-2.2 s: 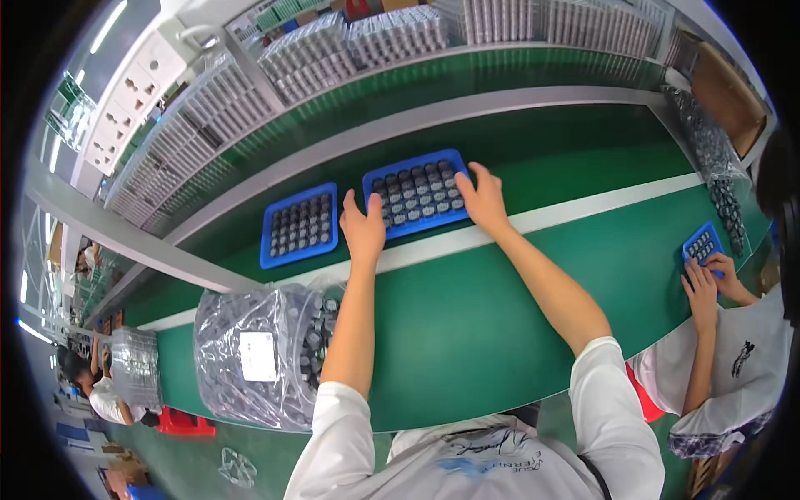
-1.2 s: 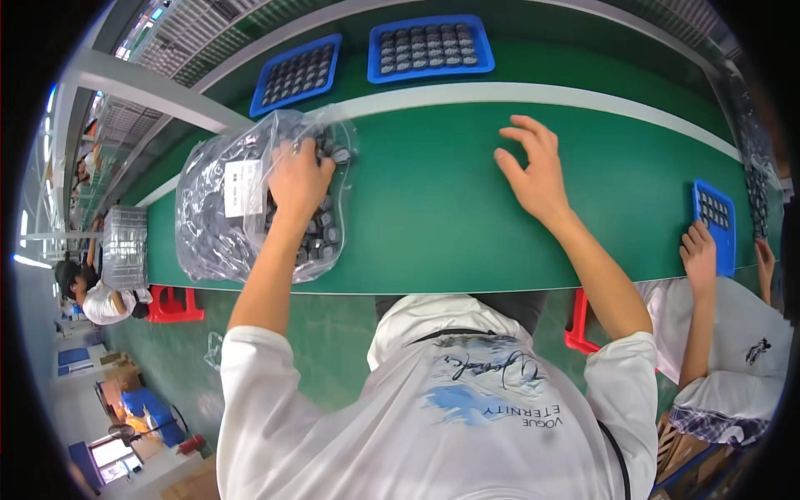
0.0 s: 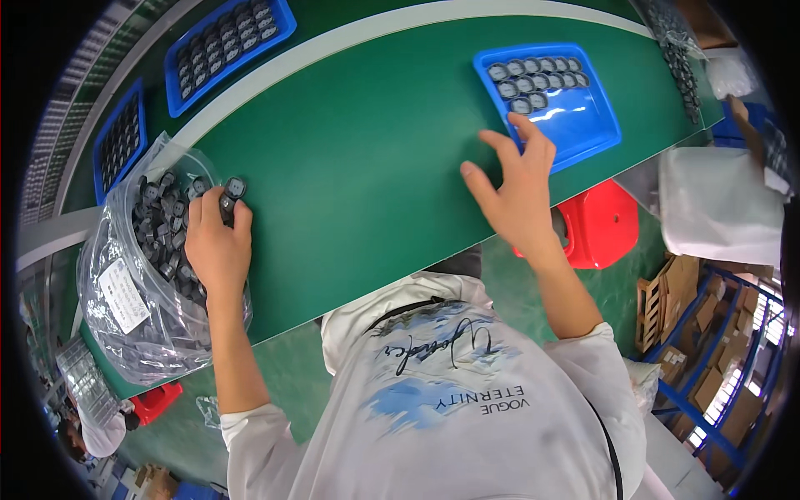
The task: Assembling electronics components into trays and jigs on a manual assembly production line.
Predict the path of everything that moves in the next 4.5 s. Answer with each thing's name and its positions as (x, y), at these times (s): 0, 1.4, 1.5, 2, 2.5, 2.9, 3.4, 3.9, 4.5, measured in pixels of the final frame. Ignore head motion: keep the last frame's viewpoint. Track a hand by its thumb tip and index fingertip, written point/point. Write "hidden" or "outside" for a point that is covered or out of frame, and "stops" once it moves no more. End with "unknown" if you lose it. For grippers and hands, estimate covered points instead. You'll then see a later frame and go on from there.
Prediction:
partly filled blue tray: (550, 105) (412, 170) stops
small grey component: (520, 106) (355, 181) stops
small grey component: (538, 101) (377, 171) stops
left hand: (235, 202)/(221, 190) (357, 195)/(356, 184) (358, 195)/(357, 184) (337, 169)/(337, 146) (336, 164)/(329, 147) (334, 158)/(326, 147) (336, 148)/(333, 142) (337, 162)/(329, 131) (329, 162)/(313, 113)
right hand: (471, 167)/(487, 132) (401, 185)/(383, 173) (398, 184)/(383, 172) (385, 191)/(372, 148) (382, 194)/(365, 143) (379, 179)/(370, 131) (373, 174)/(364, 124) (384, 186)/(371, 137) (389, 179)/(382, 134)

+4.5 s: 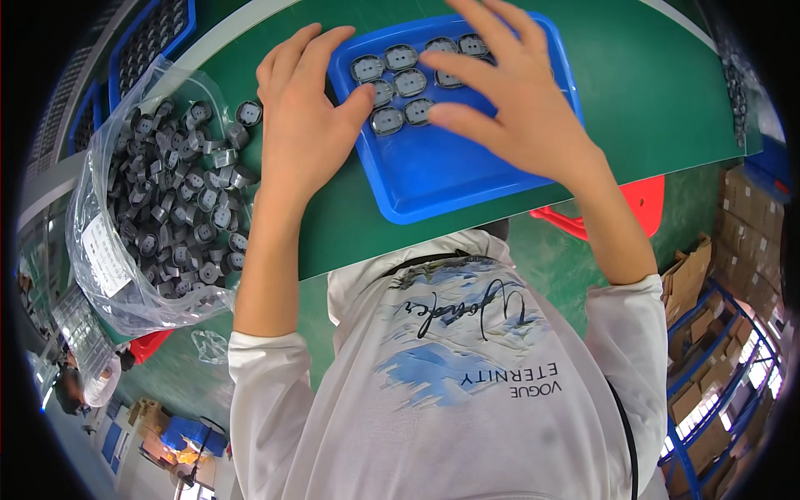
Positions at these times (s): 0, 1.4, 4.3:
left hand: (361, 92)/(349, 34) (373, 123)/(341, 69) unknown
right hand: (439, 122)/(435, 68) (478, 121)/(475, 77) (465, 87)/(475, 50)

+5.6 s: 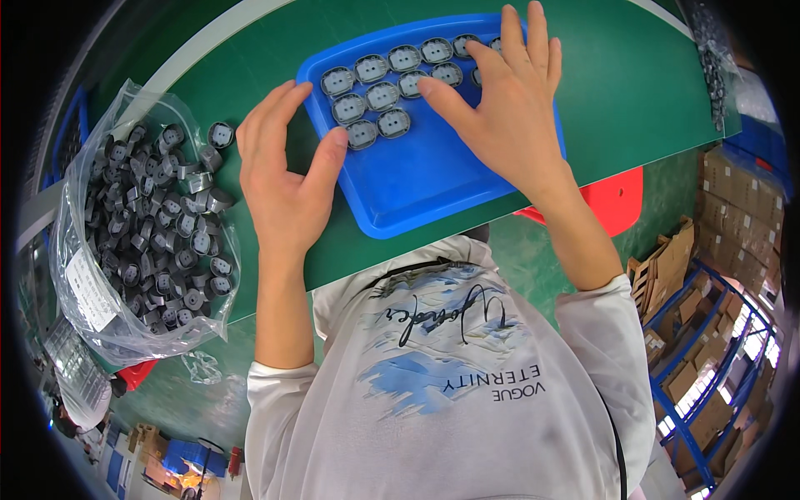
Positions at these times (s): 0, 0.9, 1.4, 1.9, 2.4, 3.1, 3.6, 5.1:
small grey component: (221, 135) (221, 135) (221, 135) (221, 135) (221, 135) (221, 135) hidden (568, 95)
right hand: (434, 87)/(479, 45) (461, 116)/(477, 73) (494, 80)/(516, 48) (497, 73)/(519, 47) (484, 112)/(499, 64) (473, 86)/(489, 27) (249, 130)/(208, 115) (571, 106)/(577, 80)

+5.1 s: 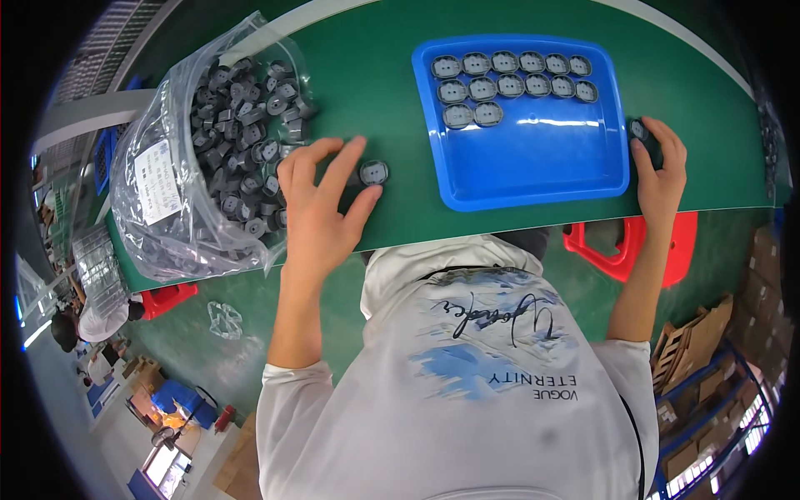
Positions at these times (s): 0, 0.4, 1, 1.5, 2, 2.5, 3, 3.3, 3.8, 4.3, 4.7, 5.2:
small grey component: (638, 130) (636, 128) (634, 128) (632, 128) (654, 133) (549, 127) (544, 111) stops
small grey component: (374, 172) (372, 162) (366, 151) (362, 146) (393, 135) (516, 134) (515, 119) stops
small grey component: hidden hidden hidden hidden hidden hidden hidden hidden hidden (679, 122) (648, 145) (638, 141)
small grey component: hidden hidden hidden hidden hidden hidden hidden hidden hidden (289, 116) (375, 145) (367, 149)
left hand: (367, 192)/(361, 152) (347, 171)/(362, 135) (309, 163)/(314, 152) (365, 165)/(355, 152) (383, 151)/(383, 141) (499, 145)/(498, 141) (506, 133)/(504, 130) (499, 124)/(498, 123) (602, 190)/(542, 56) (295, 117)/(293, 100) (369, 166)/(383, 153) (367, 165)/(368, 149)

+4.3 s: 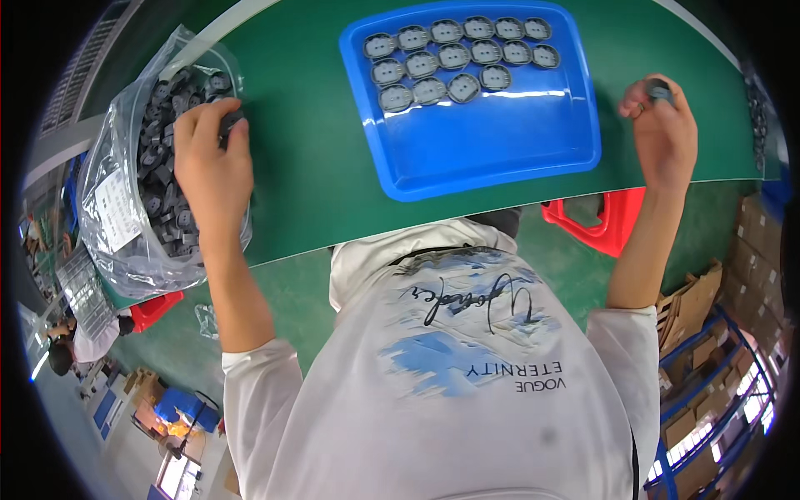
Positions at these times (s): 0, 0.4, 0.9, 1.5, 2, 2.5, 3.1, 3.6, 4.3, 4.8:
small grey component: (658, 90) (624, 115) (613, 111) (595, 102) (551, 84) (554, 93) (544, 86) (539, 76) hidden hidden
small grey component: (231, 121) (317, 141) (313, 145) (550, 113) (533, 90) (531, 84) (526, 79) (528, 74) hidden hidden
left hand: (238, 121)/(233, 105) (315, 162)/(326, 147) (314, 161)/(311, 145) (532, 131)/(538, 128) (519, 101)/(516, 104) (518, 96)/(517, 97) (513, 91)/(515, 89) (515, 88)/(522, 85) (456, 102)/(459, 86) (452, 96)/(460, 89)
right hand: (671, 105)/(650, 74) (616, 117)/(625, 100) (611, 118)/(619, 98) (603, 114)/(609, 102) (560, 96)/(562, 83) (560, 101)/(563, 89) (561, 100)/(560, 91) (556, 95)/(558, 86) (506, 98)/(506, 88) (503, 97)/(498, 84)

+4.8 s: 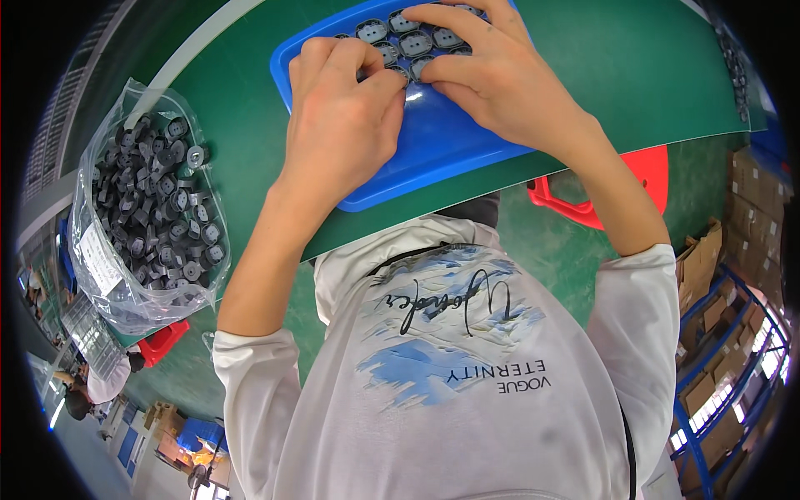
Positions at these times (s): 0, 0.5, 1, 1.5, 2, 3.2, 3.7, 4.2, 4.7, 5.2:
small grey component: hidden hidden (245, 147) (218, 143) (576, 80) (377, 128) (374, 120) stops
small grey component: hidden hidden hidden (251, 188) (300, 182) (356, 130) stops
left hand: (393, 94)/(399, 85) (215, 146)/(207, 128) (252, 177)/(236, 144) (251, 198)/(232, 178) (303, 199)/(292, 177) (345, 154)/(347, 138) (346, 155)/(341, 136) (377, 134)/(374, 72) (374, 134)/(363, 81) (276, 175)/(245, 144)
right hand: (444, 85)/(438, 72) (514, 76)/(517, 47) (389, 106)/(346, 60) (238, 138)/(220, 130) (595, 75)/(589, 64) (406, 139)/(400, 132) (421, 118)/(408, 105) (447, 83)/(444, 63) (447, 84)/(439, 75) (452, 95)/(440, 73)

